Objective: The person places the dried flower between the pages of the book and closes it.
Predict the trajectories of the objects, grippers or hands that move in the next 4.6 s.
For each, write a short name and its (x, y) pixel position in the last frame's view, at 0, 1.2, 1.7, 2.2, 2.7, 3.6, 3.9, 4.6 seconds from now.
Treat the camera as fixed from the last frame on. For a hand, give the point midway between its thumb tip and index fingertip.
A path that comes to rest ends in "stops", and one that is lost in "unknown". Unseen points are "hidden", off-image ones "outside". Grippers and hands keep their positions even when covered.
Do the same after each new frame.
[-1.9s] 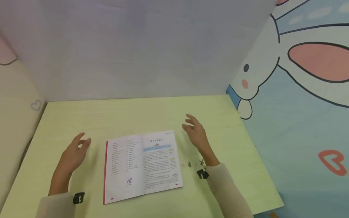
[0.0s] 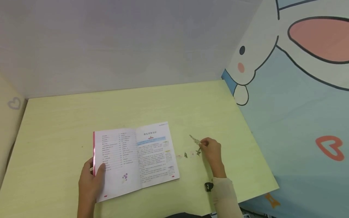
long fern-like dried sprig: (196, 140) (196, 146) (196, 143) (197, 141) (198, 135) (155, 149) (150, 154) (150, 156)
right hand: (199, 144) (203, 144) (202, 146) (203, 145) (202, 141) (163, 153) (157, 157) (157, 159)

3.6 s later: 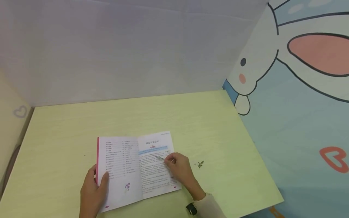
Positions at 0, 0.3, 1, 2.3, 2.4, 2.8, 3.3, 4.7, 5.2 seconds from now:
long fern-like dried sprig: (158, 157) (153, 162) (152, 164) (154, 163) (154, 163) (154, 163) (154, 163) (143, 169) hidden
right hand: (165, 161) (160, 165) (159, 168) (164, 160) (168, 157) (176, 155) (173, 157) (154, 166) (133, 179)

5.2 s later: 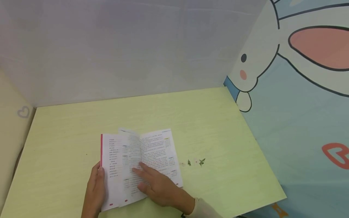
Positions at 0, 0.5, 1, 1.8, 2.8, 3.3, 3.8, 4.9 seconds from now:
right hand: (134, 177) (125, 191) (124, 192) (174, 151) (200, 160) stops

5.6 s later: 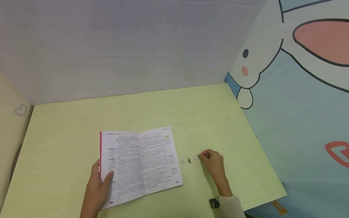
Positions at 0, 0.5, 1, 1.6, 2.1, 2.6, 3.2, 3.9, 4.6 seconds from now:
small dark green leafy sprig: (199, 156) (194, 155) (190, 155) (183, 157) (180, 157) (178, 157) (173, 158) (166, 160) (162, 161)
right hand: (200, 156) (195, 156) (190, 155) (185, 157) (181, 157) (180, 157) (174, 158) (166, 161) (162, 162)

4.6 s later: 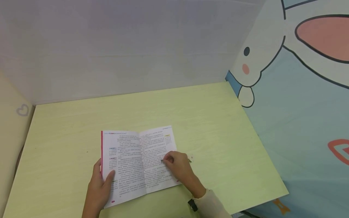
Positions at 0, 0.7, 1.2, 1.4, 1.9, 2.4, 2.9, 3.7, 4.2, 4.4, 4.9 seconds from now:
small dark green leafy sprig: (162, 160) (162, 161) (162, 161) (162, 160) (162, 161) (162, 161) (161, 161) (140, 168) hidden hidden hidden
right hand: (163, 162) (163, 161) (163, 160) (164, 159) (173, 156) (174, 153) (174, 152) (149, 158) (130, 177) (128, 179) (143, 167)

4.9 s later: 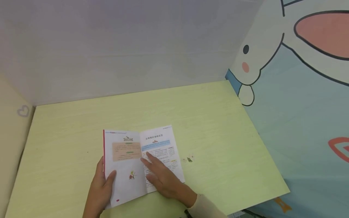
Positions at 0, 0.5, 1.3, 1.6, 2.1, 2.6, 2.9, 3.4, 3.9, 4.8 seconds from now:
tiny white dried flower with pink center: (192, 156) (192, 156) (192, 156) (192, 156) (192, 155) (191, 155) (192, 154) (187, 151) (173, 153) (162, 154)
right hand: (144, 166) (169, 150) (195, 149) (192, 155) (192, 156) (193, 156) (193, 155) (187, 152) (174, 153) (162, 155)

